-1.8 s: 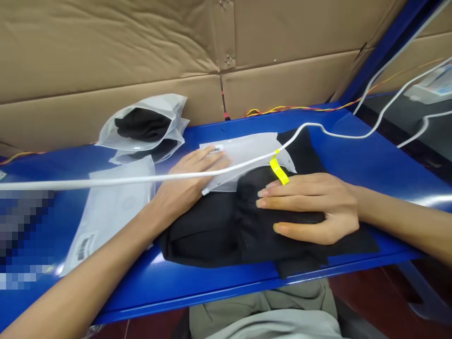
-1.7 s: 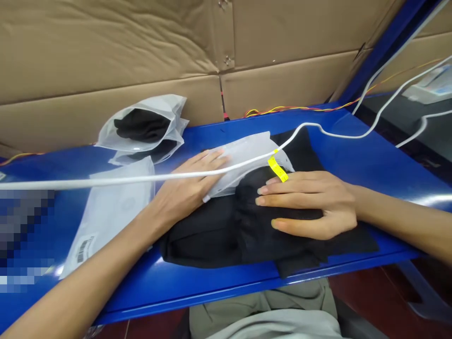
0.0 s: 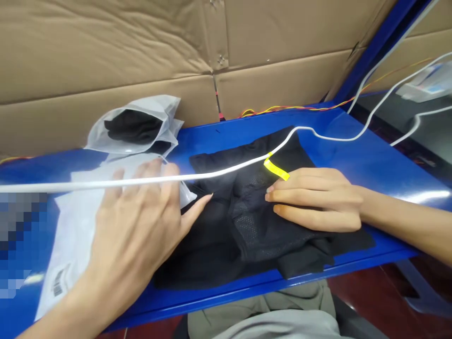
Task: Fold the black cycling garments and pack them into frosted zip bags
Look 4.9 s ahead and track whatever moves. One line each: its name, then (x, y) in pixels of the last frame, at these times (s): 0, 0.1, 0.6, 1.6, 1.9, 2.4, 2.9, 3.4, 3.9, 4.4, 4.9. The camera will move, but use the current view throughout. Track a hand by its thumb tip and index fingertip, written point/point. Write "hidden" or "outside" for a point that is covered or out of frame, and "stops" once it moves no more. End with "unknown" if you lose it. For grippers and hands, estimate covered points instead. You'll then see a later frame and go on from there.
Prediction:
frosted zip bag with barcode label: (134, 175) (120, 176) (110, 179) (110, 214) stops
black cycling garment with orange logo: (277, 218) (277, 218) (276, 215) (261, 193) (259, 191) (252, 185) (247, 195) (243, 198) (247, 189) (244, 188) (247, 180)
left hand: (197, 195)/(177, 169) (192, 192)/(186, 165) (168, 194)/(173, 176) (262, 245)/(249, 187) (243, 213)/(242, 209) unknown
right hand: (283, 214)/(278, 218) (284, 214)/(278, 218) (290, 221)/(268, 216) (294, 213)/(255, 186) (275, 200)/(254, 172) (279, 215)/(258, 167) (281, 178)/(265, 143) (278, 171)/(262, 128) (277, 172)/(257, 157) (267, 205)/(224, 231) (277, 178)/(274, 174)

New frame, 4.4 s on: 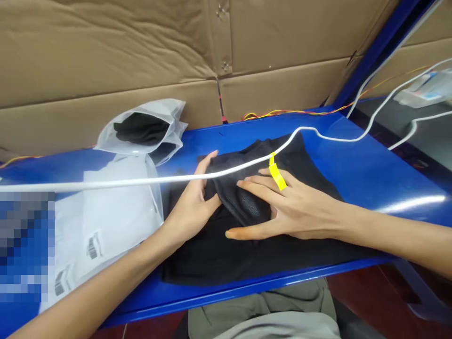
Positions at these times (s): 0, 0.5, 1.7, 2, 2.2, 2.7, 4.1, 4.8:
black cycling garment with orange logo: (247, 188) (251, 180) (252, 163) (252, 166) (252, 166) (251, 163) (258, 196) (259, 200)
left hand: (236, 188)/(218, 150) (221, 194)/(225, 151) (191, 172)/(187, 170) (189, 177)/(183, 177) (193, 173)/(188, 174) (192, 163)/(189, 146) (209, 180)/(198, 195) (205, 179)/(204, 160)
right hand: (269, 205)/(228, 229) (279, 180)/(276, 175) (298, 147)/(298, 116) (289, 148)/(296, 118) (292, 145)/(291, 124) (290, 145)/(293, 133) (317, 174)/(312, 177) (293, 215)/(264, 188)

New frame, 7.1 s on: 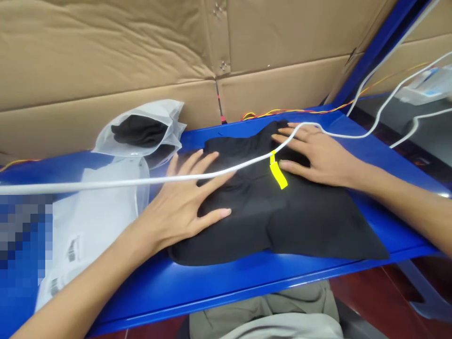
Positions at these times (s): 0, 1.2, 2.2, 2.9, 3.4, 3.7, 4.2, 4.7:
frosted zip bag with Rockbros logo: (138, 127) (138, 127) (144, 126) (166, 129) (227, 157) (226, 161) (231, 165) (241, 164)
black cycling garment with white logo: (139, 130) (139, 130) (153, 128) (168, 136) (233, 168) (232, 172) (233, 175) (241, 179)
left hand: (227, 207)/(231, 172) (172, 150)/(138, 111) (155, 145)/(145, 120) (148, 138)/(152, 120) (222, 187)/(238, 160) (198, 173)/(215, 148) (197, 175)/(206, 150) (214, 188)/(223, 158)
right hand: (279, 168)/(268, 141) (278, 183)/(262, 159) (278, 182)/(263, 159) (279, 184)/(263, 160) (276, 183)/(262, 160) (276, 182)/(262, 161) (283, 191)/(275, 197) (264, 197)/(249, 183)

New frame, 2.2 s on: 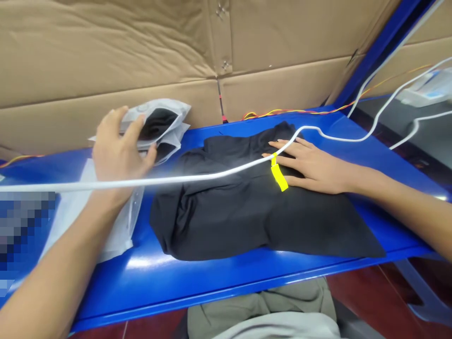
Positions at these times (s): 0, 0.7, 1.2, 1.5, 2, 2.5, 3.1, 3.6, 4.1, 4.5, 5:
frosted zip bag with Rockbros logo: (147, 122) (168, 126) (227, 153) (226, 157) (231, 162) (241, 161) (243, 161) (245, 161) (245, 158) (244, 159) (242, 163)
black cycling garment with white logo: (155, 124) (170, 133) (233, 165) (231, 167) (233, 172) (241, 175) (243, 175) (244, 176) (247, 179) (251, 192) (258, 207)
left hand: (157, 142)/(147, 117) (150, 134)/(155, 117) (222, 184)/(238, 157) (199, 170)/(216, 145) (198, 172)/(207, 148) (214, 184)/(223, 155) (223, 185)/(233, 158) (226, 185)/(230, 154) (226, 183)/(231, 157) (226, 187)/(230, 167) (221, 190)/(230, 175)
right hand: (278, 180)/(263, 158) (279, 182)/(263, 159) (276, 181)/(262, 158) (276, 180)/(262, 159) (282, 189)/(274, 194) (263, 195)/(249, 180) (257, 203)/(242, 179) (256, 203)/(247, 176) (264, 191)/(262, 186) (278, 191)/(279, 202) (291, 217)/(280, 222)

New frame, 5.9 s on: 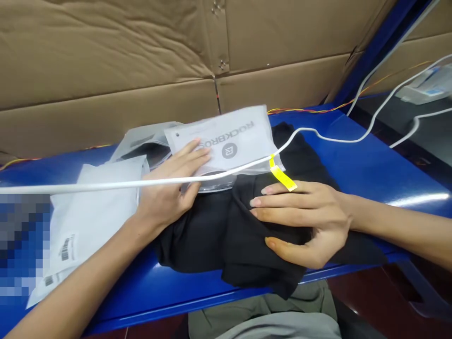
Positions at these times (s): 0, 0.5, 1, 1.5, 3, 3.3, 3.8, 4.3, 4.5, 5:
frosted zip bag with Rockbros logo: (222, 149) (218, 142) (230, 143) (233, 142) (226, 135) stops
black cycling garment with white logo: (265, 231) (261, 225) (260, 222) (264, 221) (255, 196) (256, 192) (256, 188) (252, 192) (251, 188) (249, 182)
left hand: (197, 176)/(220, 158) (201, 167)/(204, 155) (199, 165)/(209, 154) (206, 171)/(214, 158) (206, 170)/(211, 147) (213, 184)/(214, 188) (236, 204)/(230, 153) (238, 223)/(229, 148) (238, 215)/(229, 148) (211, 172)/(222, 170)
right hand: (270, 235)/(271, 254) (266, 225)/(263, 239) (264, 222)/(262, 236) (280, 228)/(248, 204) (277, 212)/(250, 179) (272, 199)/(259, 174) (274, 201)/(262, 171) (268, 205)/(255, 182) (270, 190)/(259, 177) (286, 173)/(273, 151)

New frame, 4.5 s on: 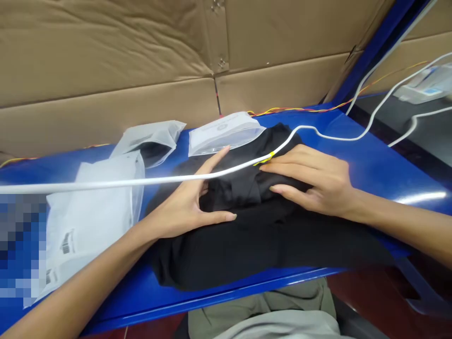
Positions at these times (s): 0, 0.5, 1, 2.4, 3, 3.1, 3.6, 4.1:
black cycling garment with white logo: (251, 186) (248, 180) (248, 183) (236, 187) (240, 182) (241, 181) (240, 177) (239, 172)
left hand: (238, 213)/(228, 146) (210, 170)/(221, 168) (229, 188)/(225, 152) (211, 159)/(219, 153) (213, 180)/(216, 151) (207, 178)/(214, 152) (189, 174)/(198, 148) (191, 159)/(189, 142)
right hand: (270, 188)/(258, 175) (285, 171)/(273, 148) (280, 188)/(247, 192) (268, 194)/(253, 194) (293, 166)/(279, 163) (291, 162)/(288, 162) (285, 146)/(288, 140) (301, 150)/(295, 133)

